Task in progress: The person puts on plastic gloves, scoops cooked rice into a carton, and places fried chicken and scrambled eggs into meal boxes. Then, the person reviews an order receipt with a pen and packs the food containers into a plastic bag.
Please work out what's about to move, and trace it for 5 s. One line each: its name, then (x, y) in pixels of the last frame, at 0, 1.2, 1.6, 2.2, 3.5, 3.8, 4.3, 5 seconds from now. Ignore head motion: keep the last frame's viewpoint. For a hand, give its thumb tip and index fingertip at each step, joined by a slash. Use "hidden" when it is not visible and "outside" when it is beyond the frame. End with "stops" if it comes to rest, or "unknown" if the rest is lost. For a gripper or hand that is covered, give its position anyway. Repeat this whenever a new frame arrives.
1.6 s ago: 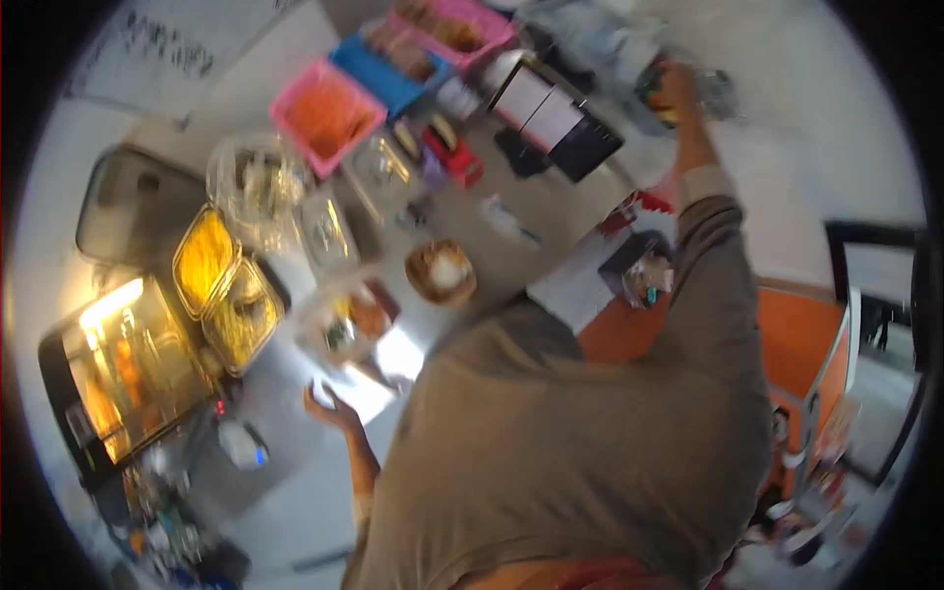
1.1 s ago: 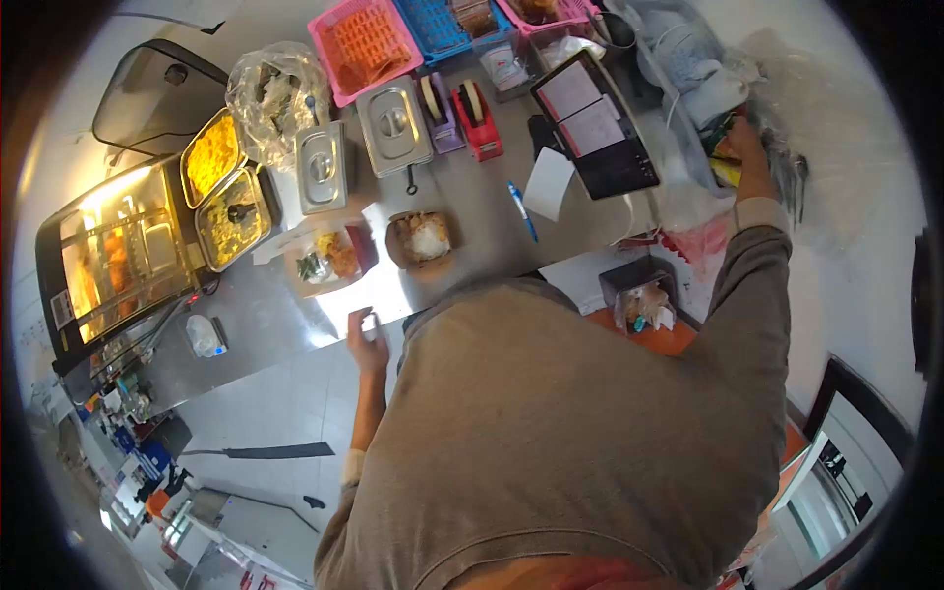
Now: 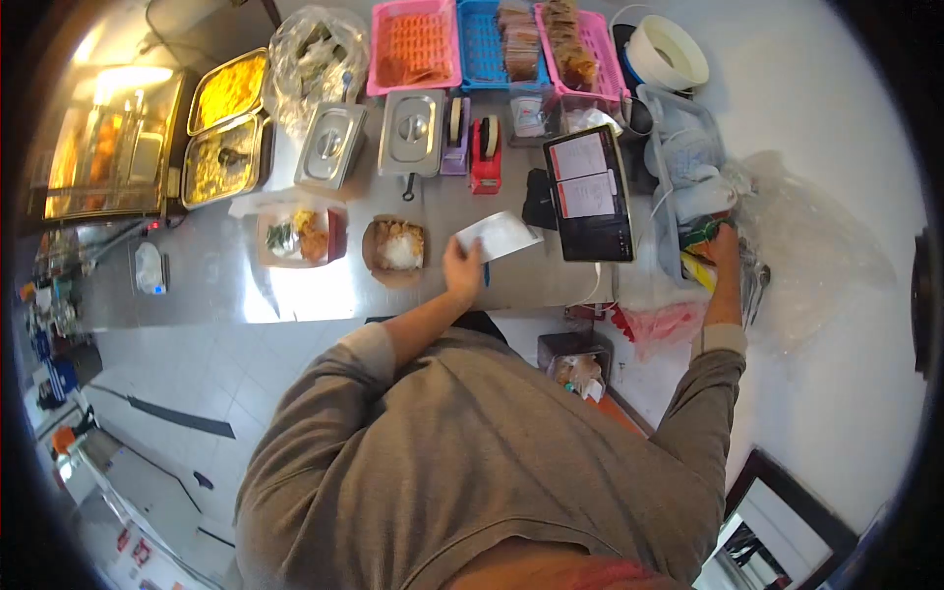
red and white meal box: (299, 235) (298, 233) (302, 234) (298, 249) (299, 256) (299, 260) (296, 261) (308, 251)
white order receipt: (497, 236) (460, 253) stops
left hand: (478, 242)/(474, 237) (275, 233)/(248, 220) (262, 257)/(258, 239) (270, 262)/(258, 248) (275, 293)/(290, 266) (285, 299)/(295, 281) (285, 299)/(295, 280) (306, 286)/(305, 265)
right hand: (713, 235)/(716, 229) (406, 218)/(419, 213) (275, 225)/(257, 194) (306, 263)/(308, 234) (313, 282)/(301, 266) (324, 287)/(302, 277) (322, 290)/(303, 275) (493, 164)/(493, 169)

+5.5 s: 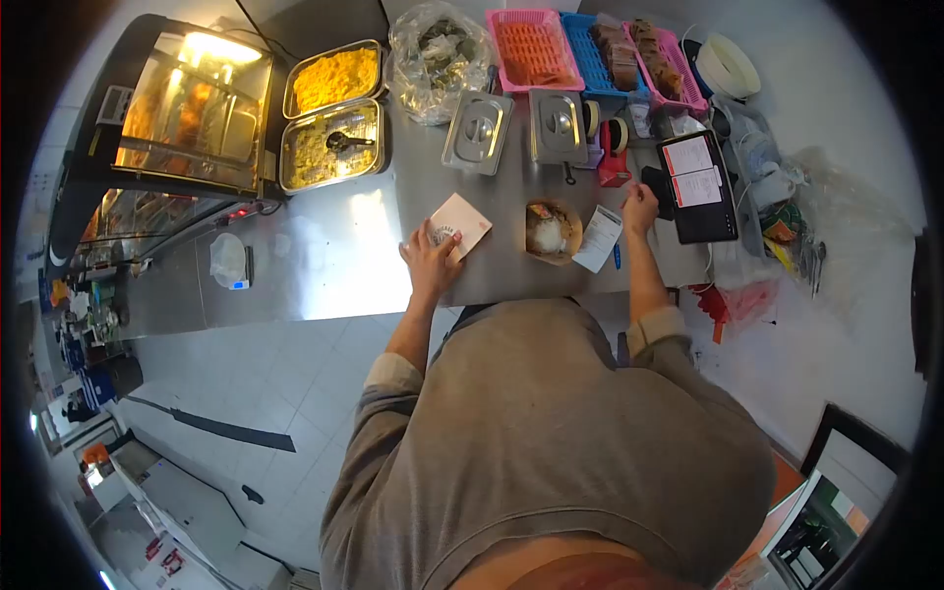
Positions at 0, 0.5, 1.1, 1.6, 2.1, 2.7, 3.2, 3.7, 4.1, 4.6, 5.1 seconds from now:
red and white meal box: (456, 227) (437, 252) (445, 227) (436, 219) stops
brown paper rice carton: (552, 232) (552, 232) (552, 232) (555, 227) (549, 231) (540, 217) (542, 229) (551, 234) (552, 233) (549, 232) (545, 236)
left hand: (459, 261)/(458, 237) (441, 276)/(412, 235) (252, 258)/(261, 261) (358, 264)/(359, 250) (543, 261)/(546, 216) (528, 257)/(539, 228) (541, 250)/(538, 206) (541, 245)/(554, 218) (559, 232)/(562, 227) (557, 229)/(559, 227) (559, 234)/(570, 222)
right hand: (625, 185)/(624, 188) (447, 270)/(466, 276) (448, 219)/(462, 189) (505, 242)/(534, 228) (572, 271)/(591, 236) (562, 262)/(567, 241) (560, 245)/(567, 207) (559, 263)/(564, 241) (563, 244)/(572, 235) (555, 234)/(564, 232) (554, 228)/(558, 222)

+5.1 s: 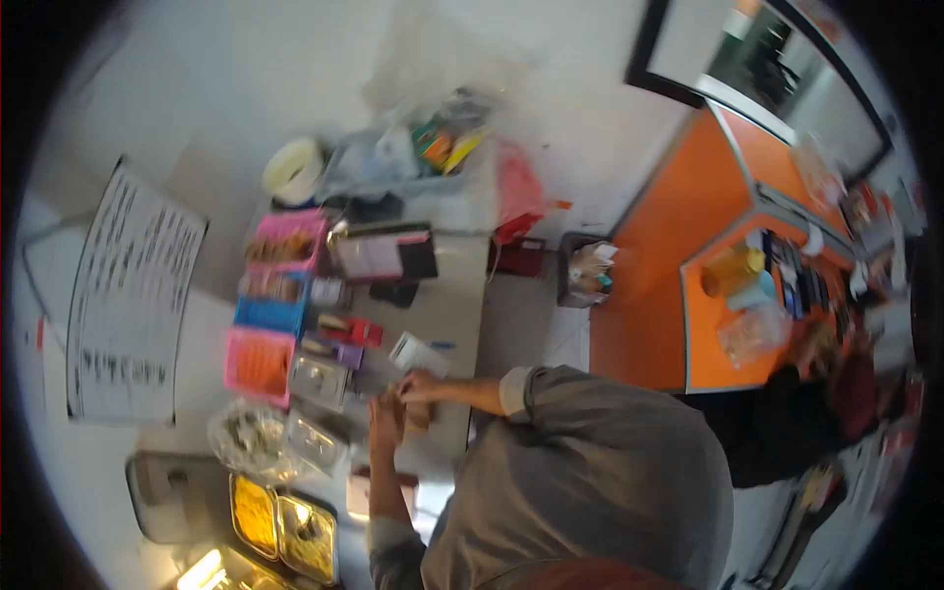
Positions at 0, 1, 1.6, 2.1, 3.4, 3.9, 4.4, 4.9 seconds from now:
red and white meal box: (369, 494) (369, 494) (368, 501) (379, 498) (384, 497) (391, 475) (391, 475) hidden
brown paper rice carton: (413, 409) (397, 404) (392, 433) stops
white order receipt: (417, 355) (420, 376) (379, 483) (378, 508) (384, 502) (390, 485) (390, 485) hidden
left hand: (403, 408)/(395, 395) (416, 417)/(370, 405) (374, 497)/(361, 499) (379, 512)/(366, 515) (400, 510)/(361, 520) (421, 352)/(408, 348) (528, 261)/(520, 250) (512, 192)/(488, 176)
right hand: (403, 404)/(400, 397) (437, 375)/(425, 359) (382, 476)/(387, 473) (355, 326)/(358, 327) (394, 468)/(407, 459) (527, 179)/(526, 178) (476, 166)/(472, 164) (477, 164)/(478, 164)

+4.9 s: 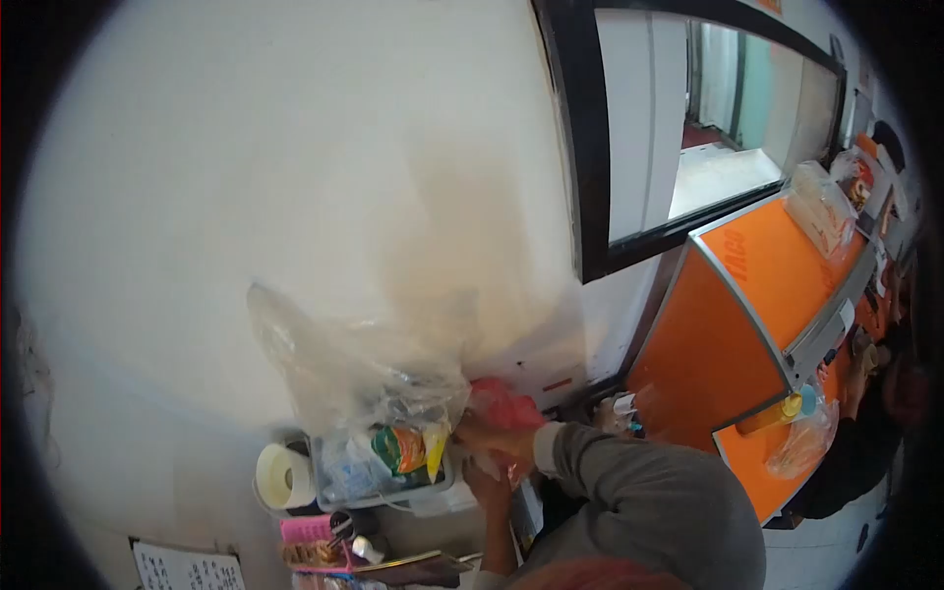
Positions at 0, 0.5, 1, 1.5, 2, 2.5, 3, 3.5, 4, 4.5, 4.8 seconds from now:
clear plastic bag: hidden (489, 437) (676, 464) (682, 487) (681, 510) (679, 550) (732, 556) (753, 546) (774, 553) (780, 544) (705, 573)
left hand: (506, 466)/(474, 459) (505, 453)/(458, 445) (654, 463)/(655, 456) (715, 500)/(713, 494) (726, 494)/(706, 518) (718, 574)/(716, 554) (762, 587)/(759, 577) (790, 580)/(788, 572) (785, 579)/(785, 583) (789, 580)/(784, 574) outside
right hand: (456, 439)/(457, 436) (504, 409)/(502, 406) (770, 434)/(765, 427) (831, 359)/(833, 348) (843, 342)/(842, 337) (767, 547)/(763, 536) (807, 573)/(801, 571) (794, 579)/(797, 575) unknown

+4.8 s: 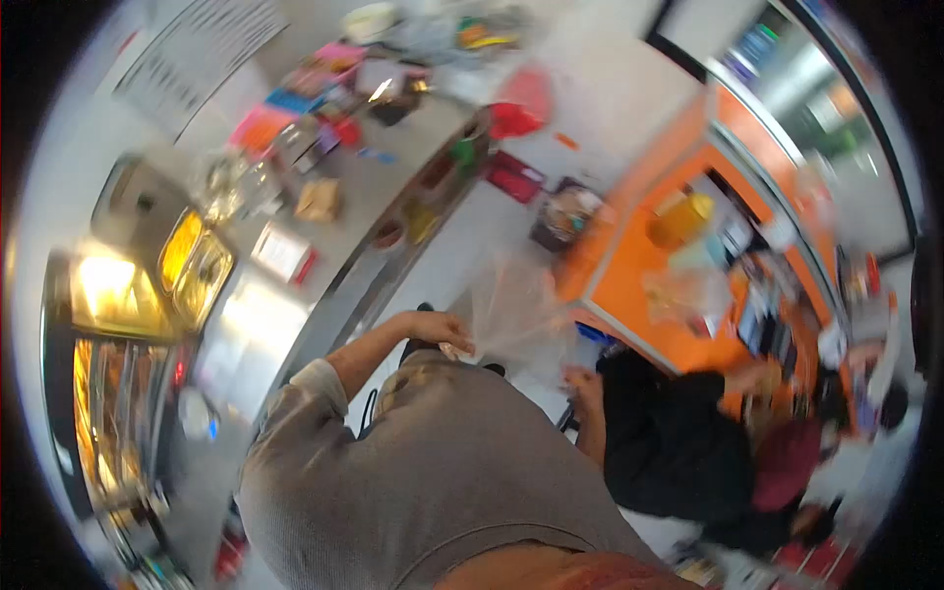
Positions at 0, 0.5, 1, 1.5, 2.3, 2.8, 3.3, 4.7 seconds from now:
red and white meal box: (283, 254) (283, 254) (267, 247) (228, 348) (263, 309) (271, 315) stops
white order receipt: (279, 251) (279, 251) (254, 241) (219, 342) (247, 307) (254, 304) stops
clear plastic bag: (516, 317) (340, 302) (229, 330) (251, 305) (252, 316) (259, 307) stops
left hand: (470, 338)/(468, 344) (264, 323)/(277, 317) (189, 336)/(202, 325) (199, 333)/(212, 322) (218, 346)/(214, 342) (170, 229)/(154, 231) (232, 171)/(223, 169) (182, 292)/(172, 292)
right hand: (570, 370)/(569, 362) (396, 264)/(391, 259) (259, 265)/(259, 217) (232, 348)/(197, 327) (243, 286)/(237, 265) (316, 52)/(319, 51) (357, 59)/(359, 60) (195, 258)/(192, 256)

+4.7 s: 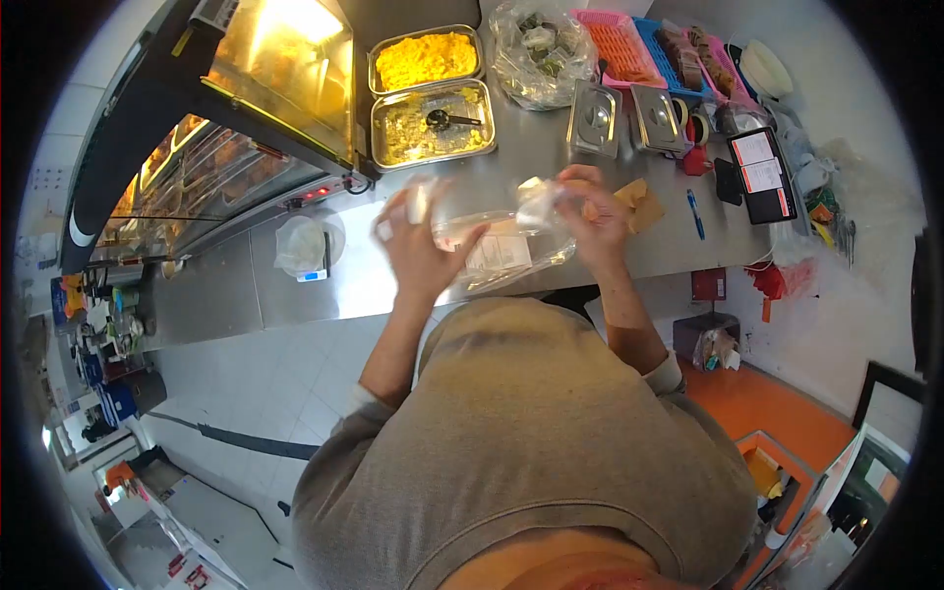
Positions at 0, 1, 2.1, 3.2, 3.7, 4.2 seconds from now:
red and white meal box: (490, 251) (476, 252) (557, 258) (557, 229) (550, 244) (554, 240)
white order receipt: (500, 251) (481, 257) hidden hidden (565, 237) (573, 233)
clear plastic bag: (499, 248) (466, 254) (562, 259) (559, 224) (545, 228) (560, 233)
left hand: (475, 223)/(450, 196) (401, 253)/(365, 237) (594, 232)/(598, 216) (579, 192)/(555, 204) (566, 230)/(550, 236) (565, 228)/(570, 224)
right hand: (540, 208)/(537, 199) (533, 256)/(538, 240) (564, 278)/(593, 249) (719, 117)/(719, 119) (728, 106)/(727, 107) (593, 215)/(588, 210)

